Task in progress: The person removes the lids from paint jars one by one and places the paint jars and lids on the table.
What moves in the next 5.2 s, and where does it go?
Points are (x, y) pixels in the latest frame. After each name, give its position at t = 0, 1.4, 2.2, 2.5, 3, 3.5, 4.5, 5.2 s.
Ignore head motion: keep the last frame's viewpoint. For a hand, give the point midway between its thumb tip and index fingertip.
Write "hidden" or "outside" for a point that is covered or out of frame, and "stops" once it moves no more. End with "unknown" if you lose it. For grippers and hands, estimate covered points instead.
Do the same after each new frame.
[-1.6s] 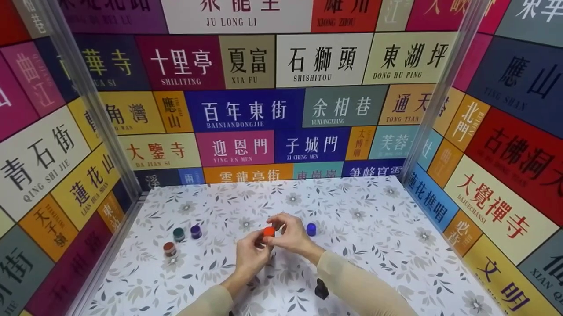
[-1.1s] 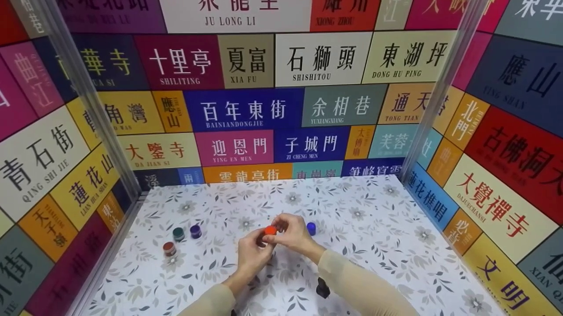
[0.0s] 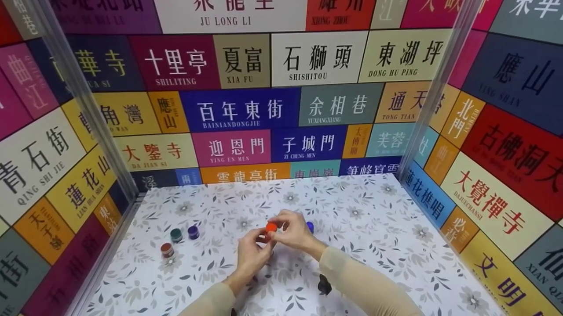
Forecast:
red paint jar: (270, 234) (275, 228) (280, 227) (281, 226) (282, 226) (284, 228) stops
orange-red jar lid: (272, 227) (288, 234) (293, 245) (295, 248) (296, 253) stops
left hand: (279, 231) (285, 225) (290, 224) (291, 224) (292, 225) (294, 227) stops
right hand: (275, 224) (293, 230) (298, 242) (299, 245) (300, 251) stops

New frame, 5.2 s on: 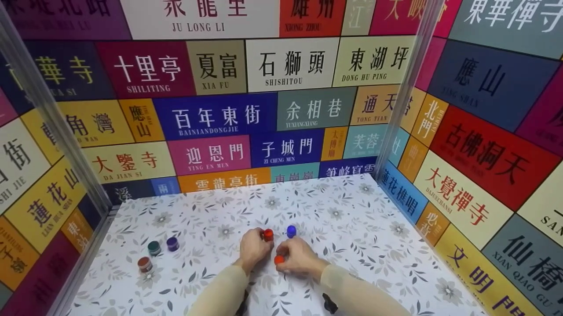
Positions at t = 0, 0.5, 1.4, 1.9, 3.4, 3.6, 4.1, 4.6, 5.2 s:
left hand: (274, 235) (272, 236) (256, 243) (249, 244) (199, 244) (191, 244) (175, 244) (158, 247) (152, 256)
right hand: (283, 256) (280, 249) (272, 240) (268, 239) (257, 243) (255, 243) (255, 244) (251, 244) (246, 244)

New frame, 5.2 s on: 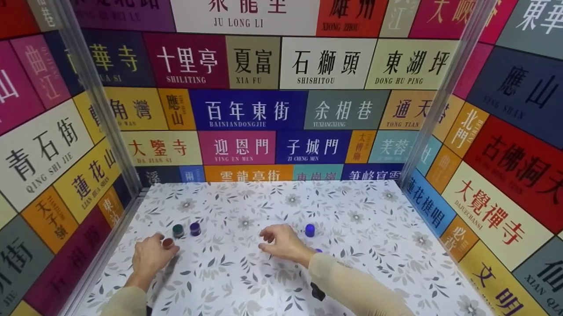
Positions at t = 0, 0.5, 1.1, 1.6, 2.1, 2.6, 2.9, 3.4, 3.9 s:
brown paint jar: (169, 247) (168, 246) (167, 246) (167, 247) (167, 246) (178, 241) (184, 239) (195, 234) (210, 233)
brown jar lid: (168, 242) (168, 242) (167, 242) (167, 242) (168, 241) (178, 237) (184, 234) (195, 230) (210, 229)
left hand: (176, 238) (174, 240) (175, 240) (175, 240) (175, 240) (189, 236) (195, 233) (207, 229) (220, 228)

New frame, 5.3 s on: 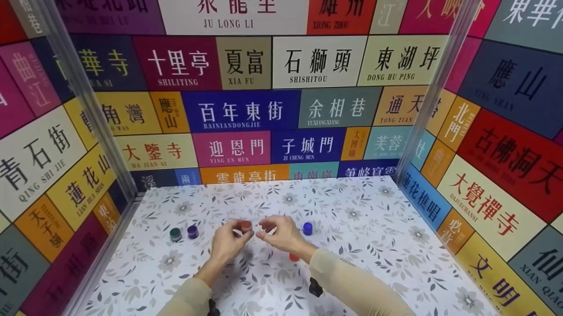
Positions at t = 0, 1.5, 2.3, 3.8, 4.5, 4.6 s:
brown paint jar: (246, 230) (273, 234) (271, 231) stops
brown jar lid: (246, 225) (275, 229) (273, 225) stops
left hand: (256, 224) (283, 230) (279, 227) (283, 225) (281, 222) (281, 222)
right hand: (264, 224) (278, 226) (274, 223) (276, 221) stops

